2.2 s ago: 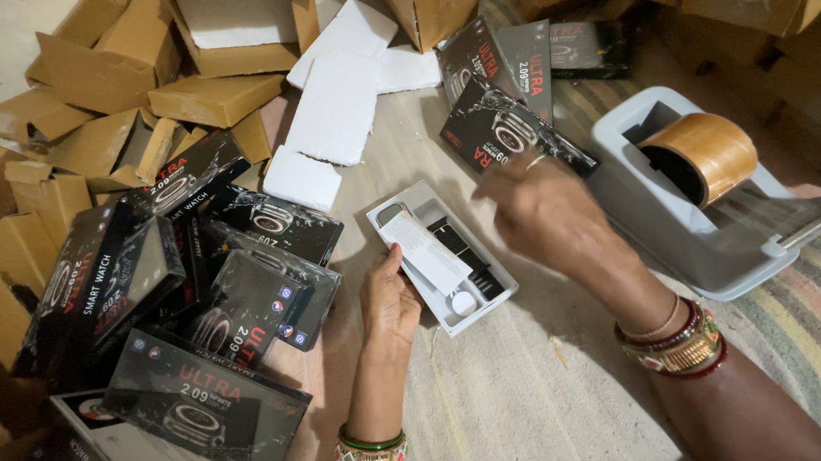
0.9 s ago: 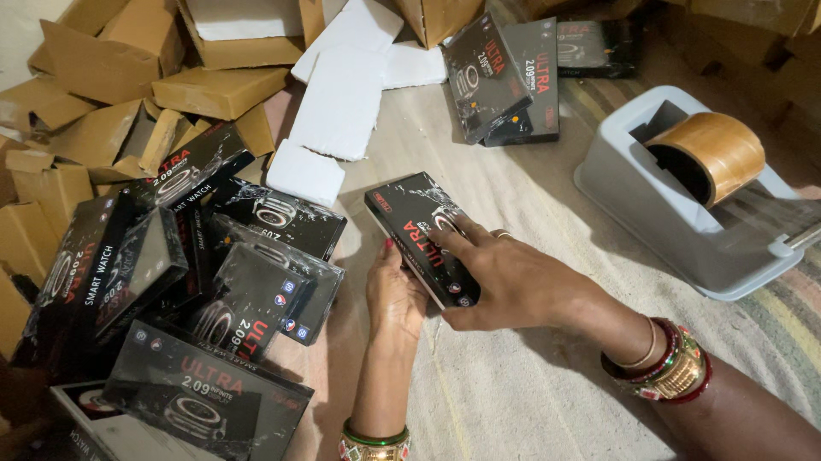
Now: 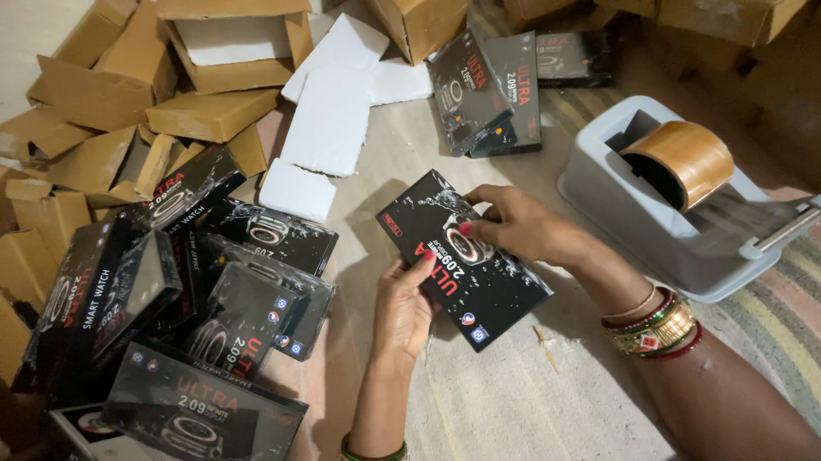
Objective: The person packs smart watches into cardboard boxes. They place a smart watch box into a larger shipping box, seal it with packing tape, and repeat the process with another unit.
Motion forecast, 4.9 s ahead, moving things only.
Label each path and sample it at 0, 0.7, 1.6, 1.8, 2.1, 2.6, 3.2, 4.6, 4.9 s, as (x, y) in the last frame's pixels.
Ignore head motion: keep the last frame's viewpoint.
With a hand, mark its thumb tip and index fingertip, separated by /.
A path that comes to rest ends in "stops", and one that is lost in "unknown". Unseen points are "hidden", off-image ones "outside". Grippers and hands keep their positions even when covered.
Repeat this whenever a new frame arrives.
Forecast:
black ULTRA smart watch box (lid): (463, 260) (464, 241) (499, 213) (564, 223) (709, 247) (439, 206) (487, 252) (483, 261) (483, 261)
brown cardboard shipping box: (419, 23) (419, 23) outside (322, 66) (416, 270) (462, 284) (469, 266) (486, 257) (485, 260)
left hand: (429, 254)/(434, 243) (418, 91)/(376, 78) outside (263, 139)/(271, 134) (342, 293)/(363, 253) (393, 247)/(402, 217) (371, 274)/(412, 242) (421, 255)/(423, 230) (414, 301)/(426, 227)
right hand: (463, 233)/(462, 213) (467, 216)/(466, 195) (492, 186)/(492, 166) (549, 190)/(541, 151) (705, 190)/(644, 121) (511, 182)/(492, 143) (528, 215)/(470, 194) (537, 190)/(538, 176) (530, 205)/(524, 176)

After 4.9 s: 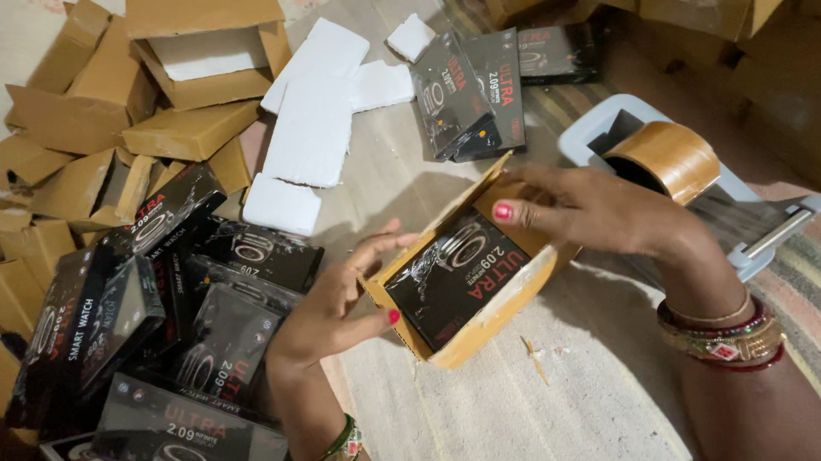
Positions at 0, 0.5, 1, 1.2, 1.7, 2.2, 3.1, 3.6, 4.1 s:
brown cardboard shipping box: (464, 269) (465, 257) (477, 262) (476, 271) (483, 273) (476, 263) (470, 254) (467, 262) (467, 262)
strip of clear packing tape: hidden hidden hidden hidden hidden hidden hidden (750, 209) (788, 205)
left hand: (392, 315)/(402, 238) (402, 317)/(350, 199) (426, 280)/(390, 205) (418, 248)/(408, 236) (466, 307)/(432, 275) (558, 323)/(479, 226) (503, 308)/(478, 226) (522, 304)/(471, 225) (517, 302)/(463, 222)
right hand: (506, 212)/(502, 179) (501, 244)/(486, 150) (494, 195)/(505, 154) (495, 152)/(504, 126) (499, 151)/(499, 141) (548, 231)/(535, 191) (572, 271)/(566, 232) (737, 197)/(746, 214) outside/(816, 215)

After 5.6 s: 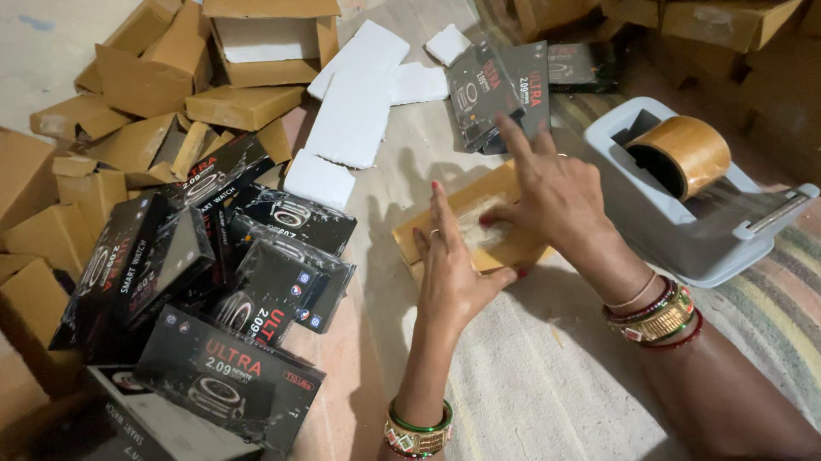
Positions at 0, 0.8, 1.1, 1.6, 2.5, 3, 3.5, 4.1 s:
brown cardboard shipping box: (477, 230) (491, 235) (490, 239) (480, 236) (453, 193) (474, 264) (480, 260) (477, 257)
strip of clear packing tape: (482, 220) (466, 230) (482, 225) (482, 225) (469, 207) hidden hidden hidden
left hand: (517, 273)/(426, 183) (484, 228)/(420, 202) (433, 219)/(387, 210) (429, 218)/(388, 211) (358, 227)/(369, 205) (435, 237)/(392, 219) (427, 235)/(398, 221) (427, 239)/(386, 234)
right hand: (486, 223)/(506, 114) (460, 193)/(464, 146) (504, 176)/(507, 134) (498, 178)/(505, 141) (526, 147)/(517, 123) (458, 227)/(454, 185) (490, 204)/(488, 170) (498, 200)/(524, 165)

